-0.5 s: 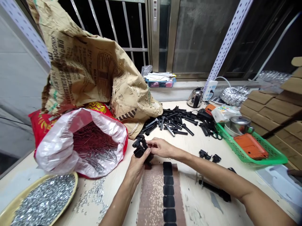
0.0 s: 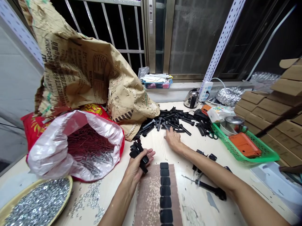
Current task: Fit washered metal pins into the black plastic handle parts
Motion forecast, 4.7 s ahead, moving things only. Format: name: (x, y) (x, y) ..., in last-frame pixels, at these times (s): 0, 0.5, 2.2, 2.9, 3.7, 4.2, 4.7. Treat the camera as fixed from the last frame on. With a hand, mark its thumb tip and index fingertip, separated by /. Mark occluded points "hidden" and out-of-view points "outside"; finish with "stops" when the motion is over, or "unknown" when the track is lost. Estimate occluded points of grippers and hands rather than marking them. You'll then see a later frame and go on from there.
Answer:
bunch of black plastic handles: (139, 154) (143, 151) (59, 225) (68, 217) (86, 220) outside outside
thin metal pin: hidden hidden (100, 159) (89, 170) (66, 196) hidden hidden
left hand: (147, 150)/(146, 150) (151, 146)/(149, 142) (85, 216)/(80, 212) (86, 214)/(82, 206) outside/(88, 206) outside/(67, 224) outside/(69, 220)
right hand: (168, 135)/(167, 132) (158, 139)/(157, 137) (98, 154)/(96, 153) (93, 170)/(97, 170) (75, 206)/(68, 195) (97, 155)/(100, 155) unknown

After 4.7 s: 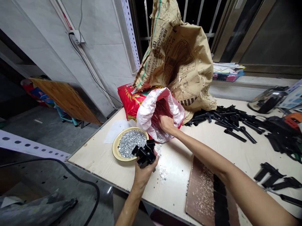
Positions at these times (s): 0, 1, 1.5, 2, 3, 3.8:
bunch of black plastic handles: (145, 154) (157, 153) (150, 150) (149, 145) (158, 145) (153, 140)
left hand: (158, 157)/(155, 152) (165, 160)/(161, 156) (163, 153)/(158, 148) (162, 149)/(158, 145) (163, 152)/(160, 150) (161, 147)/(157, 145)

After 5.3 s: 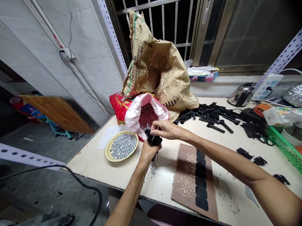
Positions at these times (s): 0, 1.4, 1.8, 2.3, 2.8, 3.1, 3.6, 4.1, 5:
bunch of black plastic handles: (153, 138) (142, 140) (146, 138) (151, 137) (157, 135) (160, 130) (158, 134) (160, 129) (156, 130)
left hand: (161, 145)/(159, 142) (153, 143)/(151, 137) (158, 142)/(154, 137) (164, 140)/(159, 135) (162, 131)/(163, 132) (165, 131)/(159, 132) (164, 130)/(160, 126) (164, 130)/(164, 127) (169, 132)/(166, 133)
right hand: (151, 134)/(151, 134) (162, 143)/(163, 145) (166, 120)/(168, 110) (158, 129)/(156, 127) (162, 131)/(161, 137) (163, 133)/(160, 130) (162, 134)/(162, 126) (165, 125)/(164, 122) (178, 125)/(169, 121)

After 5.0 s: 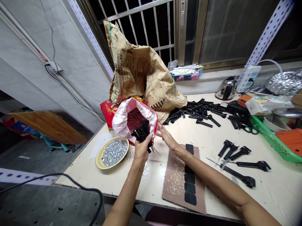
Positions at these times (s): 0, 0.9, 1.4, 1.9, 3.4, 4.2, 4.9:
bunch of black plastic handles: (143, 134) (165, 126) (183, 127) hidden (180, 130) stops
left hand: (153, 135)/(151, 136) (172, 128)/(169, 127) (183, 132)/(182, 121) (193, 141)/(200, 130) (162, 178)/(165, 173) (169, 165)/(167, 164) (174, 167)/(173, 163)
right hand: (161, 127)/(155, 124) (172, 122)/(168, 123) (199, 118)/(198, 119) unknown

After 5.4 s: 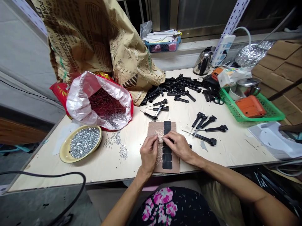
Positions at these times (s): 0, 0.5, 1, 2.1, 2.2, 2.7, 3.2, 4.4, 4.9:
black plastic handle with pin: (172, 141) (174, 140) (178, 138) (189, 127) (189, 127) (185, 129) (185, 129) (183, 131) (185, 126)
left hand: (159, 141)/(160, 136) (158, 137)/(158, 134) (163, 137)/(162, 132) (169, 127)/(171, 126) (169, 127)/(171, 127) (170, 123)/(170, 123) (171, 124)/(169, 122) (167, 130)/(166, 127) (162, 133)/(162, 125)
right hand: (165, 139)/(163, 140) (166, 139)/(164, 138) (171, 138)/(168, 137) (182, 124)/(179, 124) (182, 124)/(180, 124) (178, 127)/(175, 126) (177, 127)/(175, 127) (175, 128)/(172, 129) (174, 126)/(173, 126)

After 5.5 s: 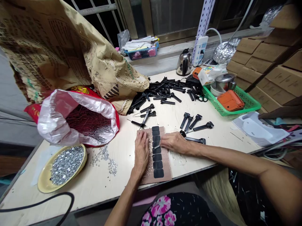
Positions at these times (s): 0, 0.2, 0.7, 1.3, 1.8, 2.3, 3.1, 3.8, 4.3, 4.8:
black plastic handle with pin: (172, 142) (172, 145) (174, 142) (176, 137) (174, 138) (175, 132) (173, 150) (174, 145) (174, 132) (203, 166)
right hand: (163, 141)/(164, 145) (162, 140)/(163, 145) (163, 146)/(164, 147) (168, 136)/(165, 135) (165, 139)/(164, 139) (165, 136)/(167, 137) (163, 155)/(166, 157) (164, 146)/(168, 148) (163, 136)/(166, 138) (184, 154)/(188, 160)

